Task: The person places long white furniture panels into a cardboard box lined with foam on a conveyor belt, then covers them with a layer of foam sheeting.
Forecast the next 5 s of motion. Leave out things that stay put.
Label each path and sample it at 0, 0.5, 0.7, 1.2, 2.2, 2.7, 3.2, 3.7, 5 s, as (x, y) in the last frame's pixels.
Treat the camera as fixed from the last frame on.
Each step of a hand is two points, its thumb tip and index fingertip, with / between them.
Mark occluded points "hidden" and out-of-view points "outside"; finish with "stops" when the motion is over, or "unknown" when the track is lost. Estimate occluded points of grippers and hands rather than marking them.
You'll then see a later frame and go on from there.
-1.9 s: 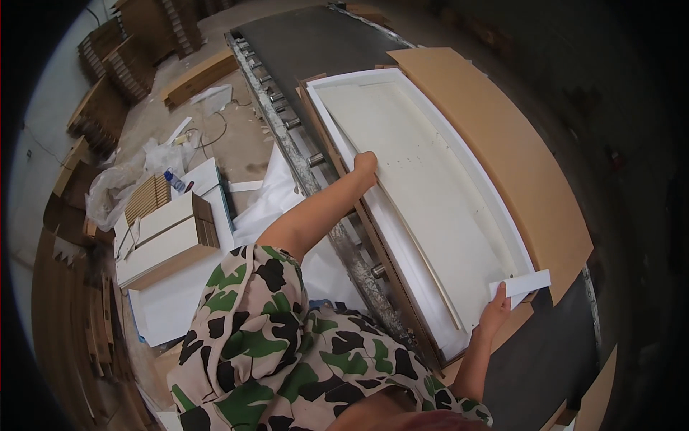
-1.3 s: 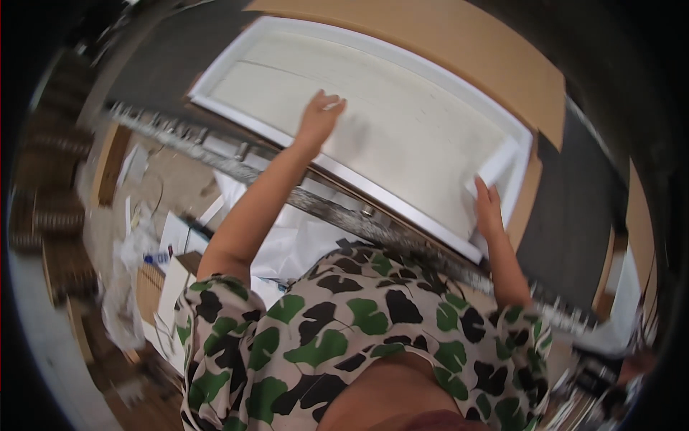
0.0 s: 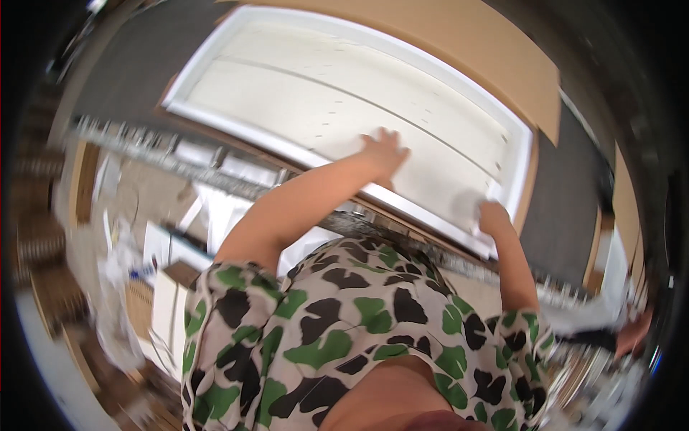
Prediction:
small white foam strip: (490, 205) (526, 151) stops
translucent white foam sheet: (296, 246) (296, 246) (296, 246) (296, 246) (296, 246) (296, 246) (319, 265) (325, 291) (323, 374)
left hand: (390, 189)/(407, 149) (250, 243)/(244, 237) (281, 330)/(282, 331) (341, 322)/(341, 322) (334, 337)/(335, 335) (346, 292)/(347, 289) (358, 308)/(356, 307) (338, 290)/(334, 290) (389, 340)/(382, 332)
right hand: (483, 218)/(483, 213) (391, 249)/(379, 241) (373, 271)/(366, 266) (338, 273)/(333, 268) (364, 230)/(372, 229) (372, 254)/(371, 247) (400, 278)/(403, 275) (392, 311)/(394, 293) (373, 323)/(362, 318)

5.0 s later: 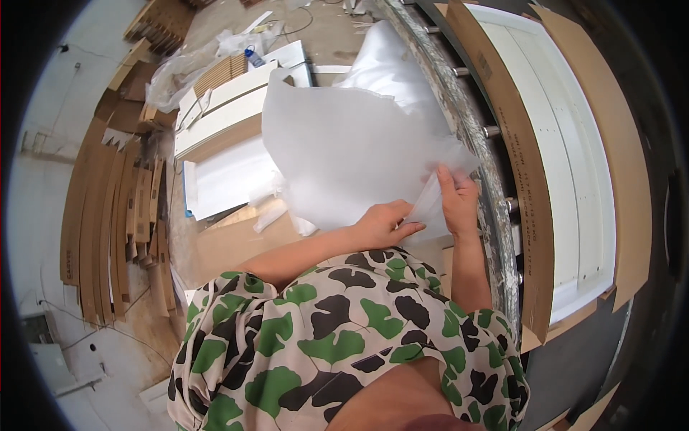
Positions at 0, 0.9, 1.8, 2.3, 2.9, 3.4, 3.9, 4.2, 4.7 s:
translucent white foam sheet: (350, 156) (356, 165) (332, 159) (361, 166) (450, 223) (423, 257) (554, 300) (619, 269) (533, 228)
left hand: (415, 224)/(420, 210) (289, 188)/(297, 186) (259, 242)/(268, 227) (454, 208)/(457, 190) (356, 144)/(363, 153) (388, 41)/(398, 50) (530, 8)/(529, 7) (584, 25)/(582, 9) (575, 63)/(562, 57)
right hand: (441, 171)/(431, 165) (433, 170)/(428, 168) (403, 172)/(405, 140) (469, 214)/(474, 186) (508, 326)/(519, 319) (450, 424)/(460, 426) outside outside (595, 416)/(589, 422)

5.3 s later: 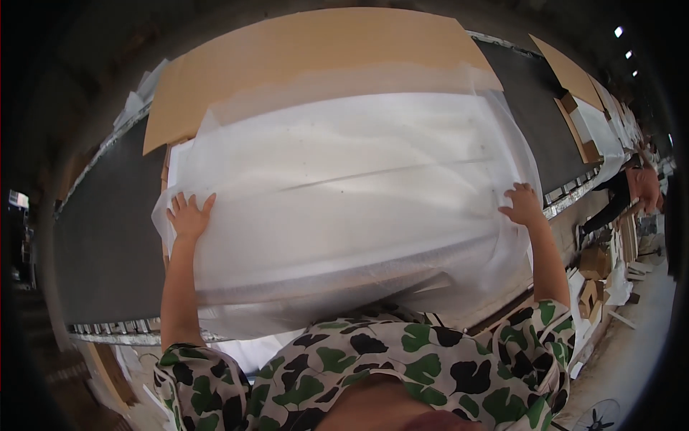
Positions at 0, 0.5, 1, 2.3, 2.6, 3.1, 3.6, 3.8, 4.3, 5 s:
translucent white foam sheet: (350, 199) (353, 210) (358, 222) (360, 205) (366, 204) (343, 207) stops
left hand: (207, 197)/(189, 197) (244, 278)/(236, 270) (226, 267)/(208, 241) (304, 144)/(293, 133) (315, 131)/(299, 123) (263, 163)/(258, 159) (229, 347)/(226, 343) (302, 401)/(302, 403) (355, 404)/(362, 403) (284, 393)/(295, 392)
right hand: (500, 211)/(507, 196) (515, 252)/(535, 237) (550, 283)/(551, 285) (406, 125)/(406, 113) (402, 118)/(410, 111) (428, 130)/(427, 118) (330, 250)/(314, 229) (268, 361)/(252, 354) (283, 349)/(277, 344) (268, 319)/(268, 315)

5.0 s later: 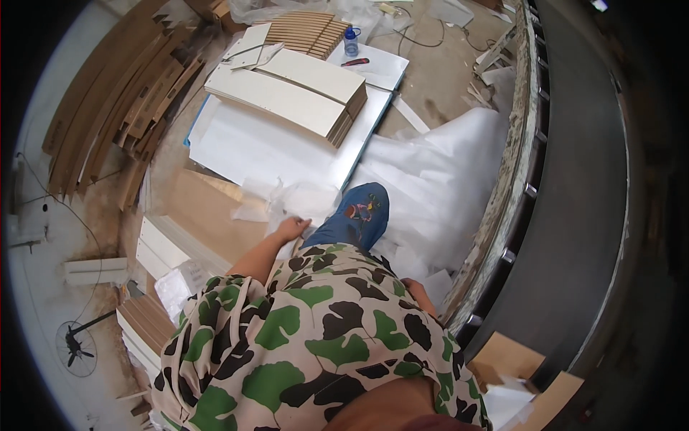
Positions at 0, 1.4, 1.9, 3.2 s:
left hand: (309, 219)/(301, 223) (405, 56)/(395, 67) (423, 19)/(414, 22) (405, 13)/(407, 12)
right hand: (397, 285)/(400, 279) (479, 68)/(478, 73) (468, 82)/(474, 91) (460, 58)/(460, 60)

